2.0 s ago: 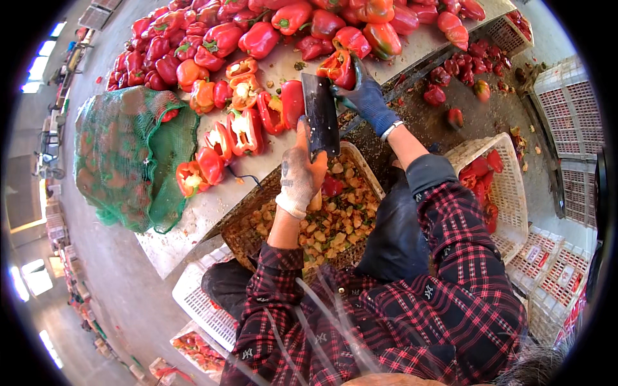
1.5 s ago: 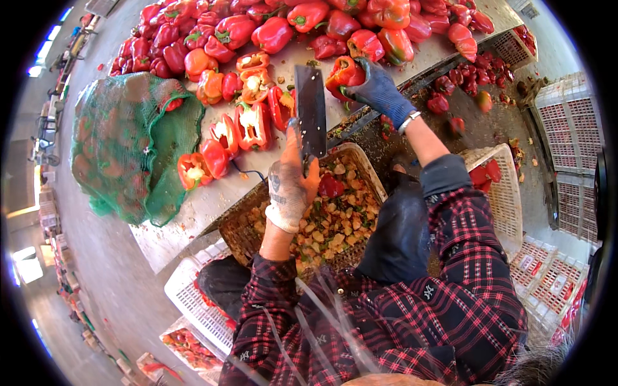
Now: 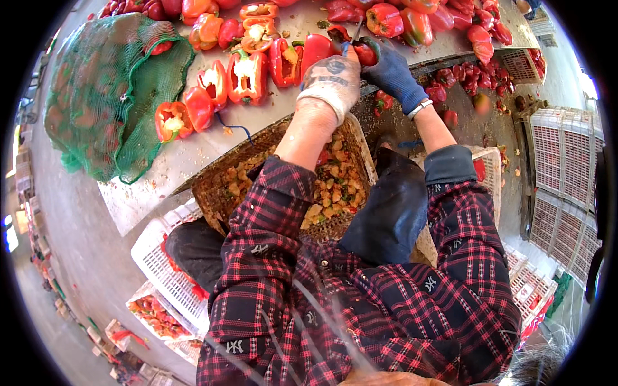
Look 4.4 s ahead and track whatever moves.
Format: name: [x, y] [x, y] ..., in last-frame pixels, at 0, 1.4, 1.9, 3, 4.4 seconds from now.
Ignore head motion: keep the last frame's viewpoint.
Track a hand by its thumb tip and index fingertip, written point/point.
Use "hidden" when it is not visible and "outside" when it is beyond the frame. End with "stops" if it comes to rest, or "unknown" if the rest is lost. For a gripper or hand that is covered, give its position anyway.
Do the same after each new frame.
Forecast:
cleaver with yellow handle: [356, 37] [291, 171] [286, 167] [292, 172] [301, 171]
cut-open red bell pepper: [359, 51] [303, 12] stops
small pepper trimming: [338, 35] [344, 126] hidden hidden hidden
orange bell pepper: [205, 32] [205, 32] [205, 32] [211, 37] outside
left hand: [348, 72]/[345, 55] [286, 199]/[270, 166] [281, 198]/[265, 169] [290, 206]/[274, 178] [298, 205]/[282, 172]
right hand: [358, 66]/[367, 42] [345, 110]/[344, 100] [275, 19]/[274, 10] [205, 33]/[214, 0] [213, 19]/[198, 0]

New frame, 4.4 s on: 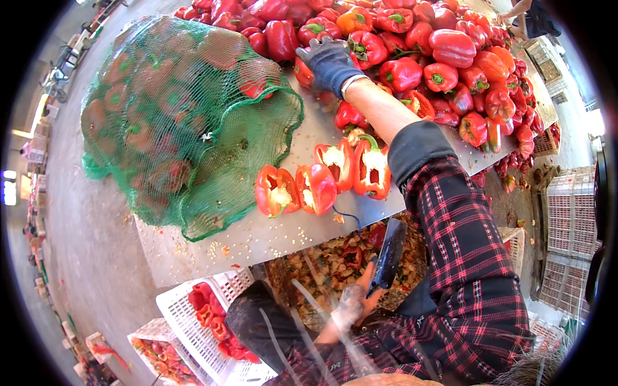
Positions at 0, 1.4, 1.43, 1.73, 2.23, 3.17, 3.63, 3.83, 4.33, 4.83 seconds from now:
cleaver with yellow handle: [388, 261] [483, 201] [485, 202] [490, 197] [497, 175] [412, 215] [271, 238] [212, 227] [240, 217] [240, 217]
orange-red bell pepper: [307, 69] [459, 161] [461, 162] [460, 163] [456, 163] [438, 134] [452, 141] [447, 148] [458, 161] [464, 162]
left hand: [380, 290]/[371, 260] [443, 218]/[450, 188] [446, 215]/[454, 185] [450, 218]/[458, 185] [460, 194]/[464, 172] [387, 228]/[366, 192] [269, 250]/[245, 229] [203, 234]/[191, 226] [330, 188]/[333, 159] [421, 169]/[430, 145]
right hand: [317, 82]/[303, 53] [461, 168]/[472, 145] [463, 166]/[471, 145] [468, 158]/[472, 148] [461, 160]/[468, 149] [435, 132]/[446, 116] [461, 130]/[452, 124] [461, 147]/[447, 132] [469, 159]/[460, 145] [471, 162]/[464, 148]

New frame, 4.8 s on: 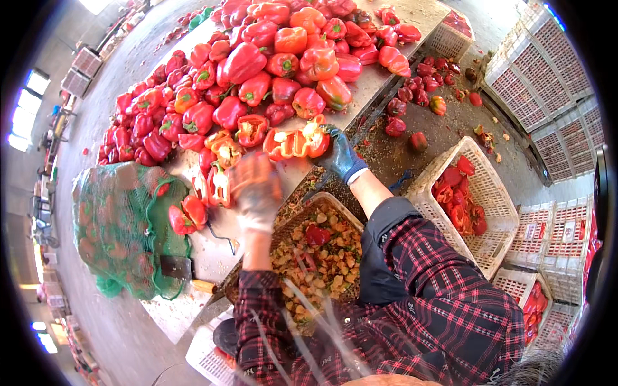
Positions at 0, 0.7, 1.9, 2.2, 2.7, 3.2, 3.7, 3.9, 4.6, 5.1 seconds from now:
orange-red bell pepper: [312, 139] [313, 155] [321, 277] [317, 282] [330, 277] [326, 269] [323, 259] [327, 256] [328, 278] [332, 274]
orange-red pepper half: [281, 145] [268, 141] [276, 147] stops
left hand: [271, 176]/[261, 155] [283, 159]/[282, 151] [315, 282]/[318, 266] [309, 286]/[313, 277] [326, 283]/[328, 273] [324, 274]/[312, 260] [321, 257]/[317, 256] [321, 251]/[317, 251] [317, 280]/[318, 262] [304, 255]/[305, 253]
right hand: [317, 134]/[307, 127] [329, 138]/[310, 139] [325, 264]/[307, 265] [314, 270]/[302, 265] [328, 266]/[318, 263] [318, 259]/[310, 252] [318, 242]/[320, 251] [321, 242]/[316, 243] [323, 259]/[314, 258] [326, 259]/[315, 256]

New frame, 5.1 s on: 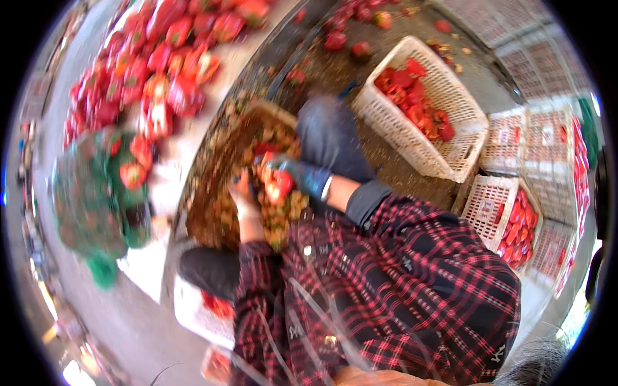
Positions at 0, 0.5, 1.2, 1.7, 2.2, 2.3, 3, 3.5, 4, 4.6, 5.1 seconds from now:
orange-red bell pepper: [277, 180] [276, 179] [278, 176] [277, 168] [248, 175] [256, 176] [255, 176] [280, 143] hidden hidden hidden
large glossy red pepper half: [185, 96] [185, 96] [185, 96] [185, 96] [185, 96] [185, 96] [185, 96] [185, 96] [187, 102] [222, 118] [223, 115]
red pepper half with pale core: hidden hidden hidden hidden hidden hidden hidden hidden hidden [210, 133] [171, 159]
left hand: [249, 170]/[249, 168] [279, 192]/[278, 179] [276, 189]/[269, 184] [271, 192]/[259, 183] [242, 182]/[237, 174] [252, 179]/[254, 173] [267, 190]/[258, 182] [243, 163]/[244, 157] [199, 112]/[180, 84] [228, 146]/[197, 122] [189, 161]/[168, 152]
right hand: [266, 163]/[256, 164] [270, 163]/[259, 167] [267, 164]/[262, 158] [279, 148]/[266, 151] [253, 154]/[244, 160] [249, 171]/[243, 174] [253, 179]/[242, 169] [286, 131]/[271, 124] [349, 66]/[343, 51] [219, 106]/[217, 108] [233, 94]/[217, 103]

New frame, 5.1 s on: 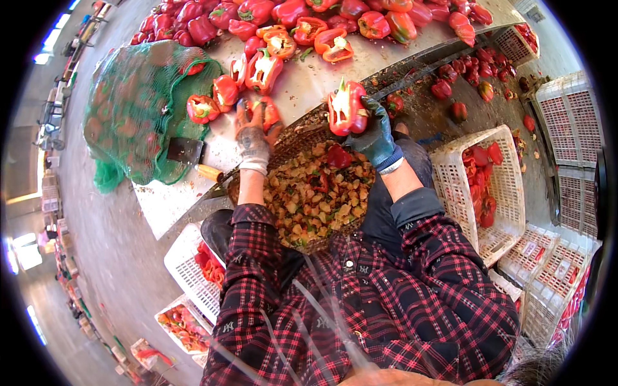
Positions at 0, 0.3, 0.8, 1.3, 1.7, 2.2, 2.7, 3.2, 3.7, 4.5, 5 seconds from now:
large glossy red pepper half: [347, 109] [340, 134] [341, 141] [347, 159] [348, 160] [345, 168] [344, 168] [337, 163] [322, 164] [326, 151] [345, 138]
left hand: [278, 125]/[262, 103] [303, 126]/[301, 119] [337, 143]/[334, 130] [331, 146]/[334, 142] [323, 163]/[324, 149] [325, 148]/[317, 141] [332, 167]/[326, 163] [339, 181]/[331, 159] [304, 145]/[311, 145] [324, 149]/[296, 136] [352, 153]/[323, 124]
right hand: [368, 96]/[344, 91] [340, 120]/[337, 106] [350, 132]/[339, 123] [354, 145]/[342, 135] [355, 145]/[342, 137] [353, 151]/[338, 147] [342, 162]/[341, 146] [350, 147]/[328, 155] [343, 158]/[331, 152] [334, 150]/[333, 147] [351, 138]/[352, 129]

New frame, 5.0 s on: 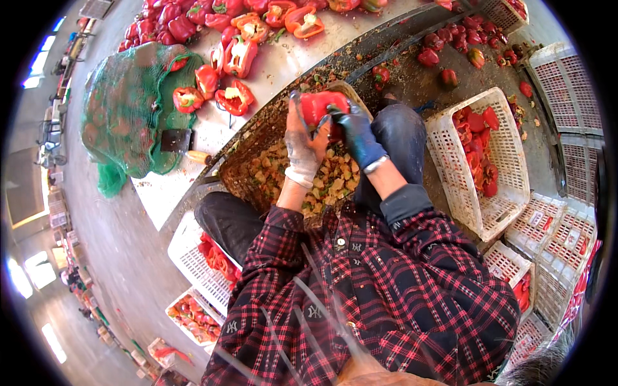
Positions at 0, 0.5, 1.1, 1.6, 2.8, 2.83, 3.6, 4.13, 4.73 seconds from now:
orange-red pepper half: [304, 22] [303, 20] [333, 77] [338, 121] [320, 110] [312, 111] [442, 89] hidden hidden
large glossy red pepper half: [323, 109] [488, 129] [473, 136] [473, 136] hidden hidden hidden hidden hidden
red pepper half with pale core: [235, 97] [235, 97] [235, 97] [235, 97] [235, 97] [235, 97] [232, 100] [317, 110] [345, 122]
left hand: [328, 120]/[296, 95] [324, 31]/[313, 28] [330, 86]/[333, 76] [332, 132]/[325, 119] [325, 135]/[319, 123] [312, 124]/[310, 116] [232, 106]/[223, 110] [299, 108]/[297, 91] [347, 126]/[348, 114]
right hand: [328, 108]/[330, 100] [507, 149]/[509, 141] [355, 80]/[349, 73] [337, 106]/[328, 101] [344, 103]/[325, 105] [344, 103]/[326, 106] [467, 99]/[459, 87] [391, 92]/[371, 82] [354, 111]/[339, 106]

